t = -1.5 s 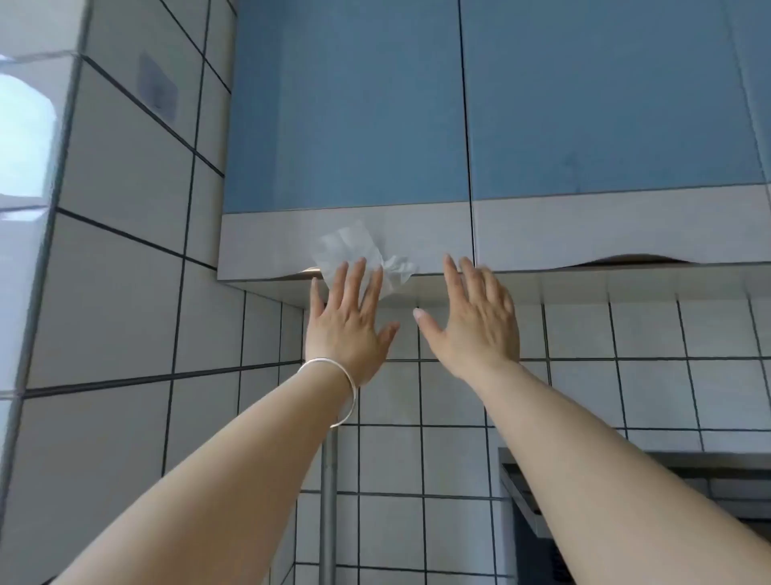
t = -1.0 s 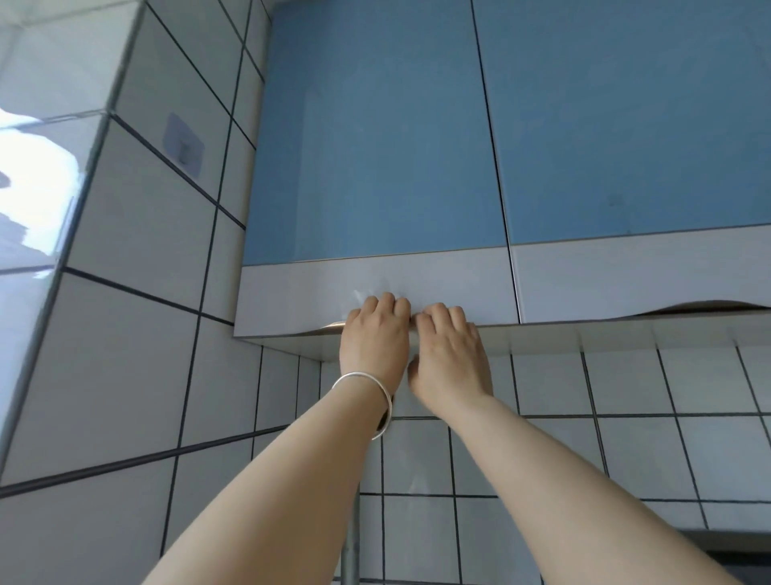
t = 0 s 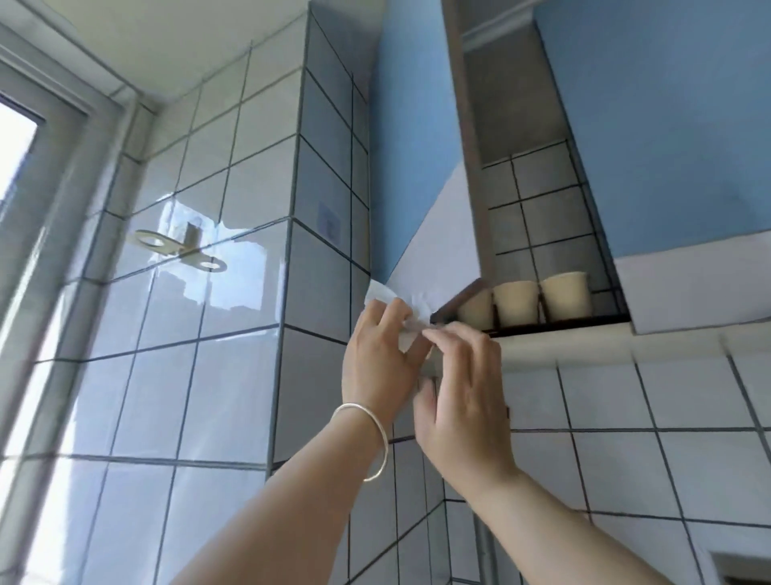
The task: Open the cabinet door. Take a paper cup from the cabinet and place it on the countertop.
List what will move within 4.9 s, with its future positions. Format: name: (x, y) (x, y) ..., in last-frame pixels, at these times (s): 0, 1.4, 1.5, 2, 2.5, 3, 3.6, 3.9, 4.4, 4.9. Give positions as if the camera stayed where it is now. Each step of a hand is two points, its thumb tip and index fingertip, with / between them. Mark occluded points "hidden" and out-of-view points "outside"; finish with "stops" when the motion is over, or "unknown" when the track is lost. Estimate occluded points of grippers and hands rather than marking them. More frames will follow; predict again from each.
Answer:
blue cabinet door: (428, 157) (293, 178) (291, 178) (327, 262) stops
brown paper cup: (517, 304) (517, 304) (517, 304) (517, 304) (517, 304) (513, 305) (511, 295) (502, 287) (489, 507) hidden
brown paper cup: (566, 297) (566, 297) (566, 297) (566, 297) (566, 297) (562, 293) (560, 283) (554, 275) (556, 497) outside
left hand: (427, 329)/(410, 328) (285, 329)/(272, 330) (287, 338)/(266, 331) (422, 374)/(427, 363) (510, 309)/(496, 301) (513, 311)/(499, 318) (525, 285)/(493, 295) (533, 261)/(486, 275) (521, 472)/(470, 453) unknown
right hand: (431, 373)/(426, 325) (293, 375)/(284, 312) (300, 376)/(274, 324) (441, 390)/(421, 361) (551, 315)/(562, 289) (544, 301)/(585, 277) (531, 292)/(568, 268) (523, 272)/(556, 249) (517, 478)/(543, 449) outside

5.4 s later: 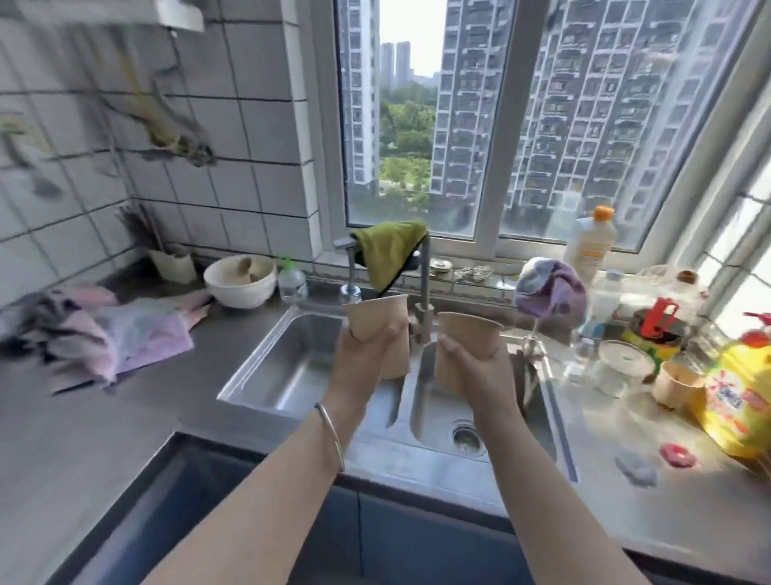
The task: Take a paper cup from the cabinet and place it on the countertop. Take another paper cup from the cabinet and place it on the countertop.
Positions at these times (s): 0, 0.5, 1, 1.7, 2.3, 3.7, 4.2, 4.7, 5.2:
brown paper cup: (381, 334) outside outside outside outside outside stops
brown paper cup: (465, 350) (84, 379) outside outside outside outside stops
left hand: (412, 321)/(398, 321) outside outside outside outside (101, 448)/(103, 442) (483, 524)/(484, 508) outside unknown
right hand: (432, 337)/(456, 329) (56, 383)/(88, 375) outside outside outside (131, 441)/(164, 429) (521, 569)/(554, 571) outside unknown

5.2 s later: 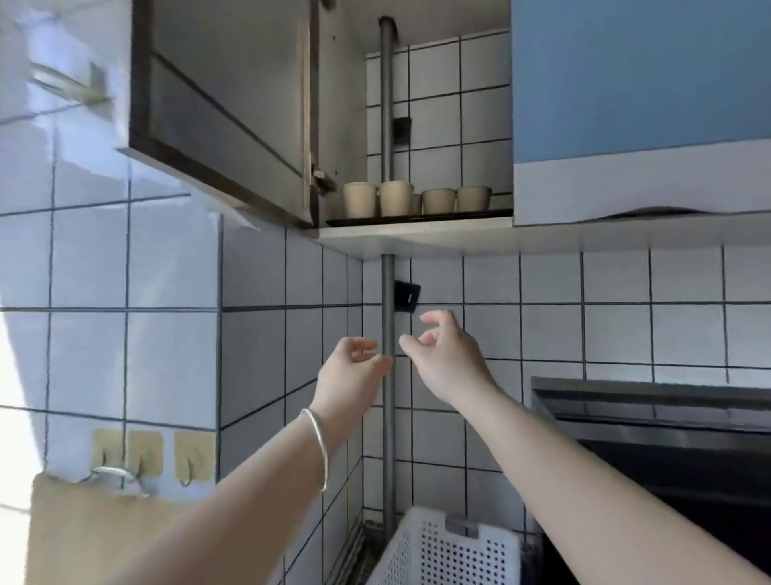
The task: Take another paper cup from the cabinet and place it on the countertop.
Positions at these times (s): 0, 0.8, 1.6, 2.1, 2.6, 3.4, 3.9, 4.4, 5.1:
brown paper cup: (360, 200) (360, 200) (370, 176) (328, 318) hidden hidden hidden hidden hidden
brown paper cup: (395, 199) (395, 199) (410, 174) (378, 329) hidden hidden hidden hidden hidden
left hand: (385, 355)/(378, 341) (367, 196)/(344, 180) (394, 166)/(367, 153) (368, 320)/(325, 293) unknown
right hand: (402, 329)/(418, 310) (402, 191)/(422, 171) (387, 167)/(415, 157) (352, 316)/(370, 295) unknown

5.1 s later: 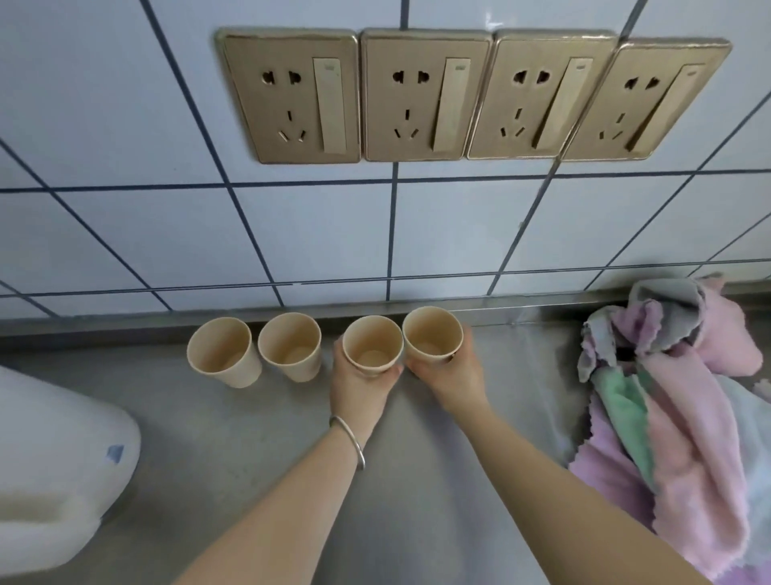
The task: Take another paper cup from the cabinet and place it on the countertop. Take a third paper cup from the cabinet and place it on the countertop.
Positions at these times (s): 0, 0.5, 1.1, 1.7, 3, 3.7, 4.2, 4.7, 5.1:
left hand: (406, 361)/(364, 333) (391, 369)/(342, 337) (396, 548)/(395, 524) unknown
right hand: (405, 357)/(437, 323) (408, 370)/(442, 328) outside/(506, 566) unknown

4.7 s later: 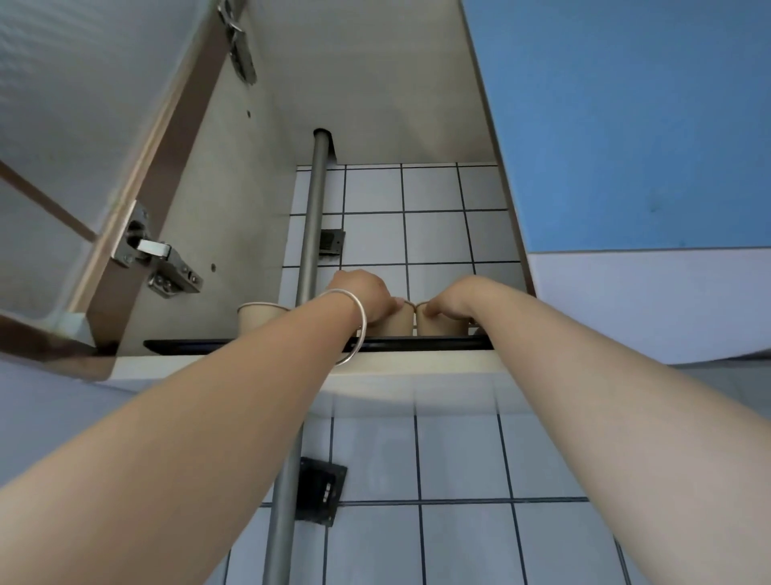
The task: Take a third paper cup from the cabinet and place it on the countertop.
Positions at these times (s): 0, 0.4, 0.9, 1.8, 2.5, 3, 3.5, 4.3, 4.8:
brown paper cup: (392, 320) (370, 248) (231, 360) hidden hidden hidden hidden hidden hidden
brown paper cup: (441, 321) (428, 261) (384, 388) hidden hidden hidden hidden hidden hidden
left hand: (403, 288)/(381, 299) (374, 212)/(369, 231) (306, 261)/(230, 252) unknown
right hand: (430, 300)/(450, 303) (415, 221)/(436, 233) (351, 299)/(401, 302) unknown

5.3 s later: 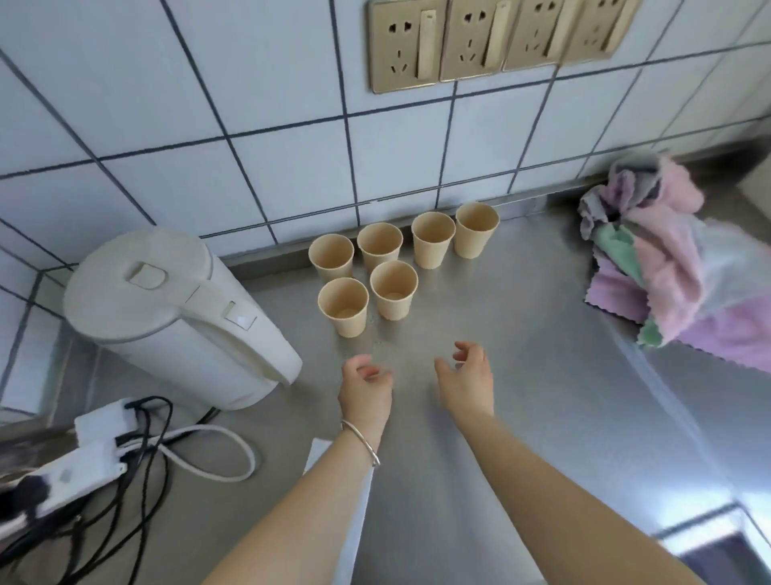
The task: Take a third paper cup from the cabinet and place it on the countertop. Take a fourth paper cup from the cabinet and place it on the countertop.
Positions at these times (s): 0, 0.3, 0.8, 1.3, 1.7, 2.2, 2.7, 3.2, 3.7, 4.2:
left hand: (389, 374)/(372, 359) (521, 478)/(511, 449) unknown
right hand: (440, 361)/(454, 347) (578, 504)/(590, 493) unknown

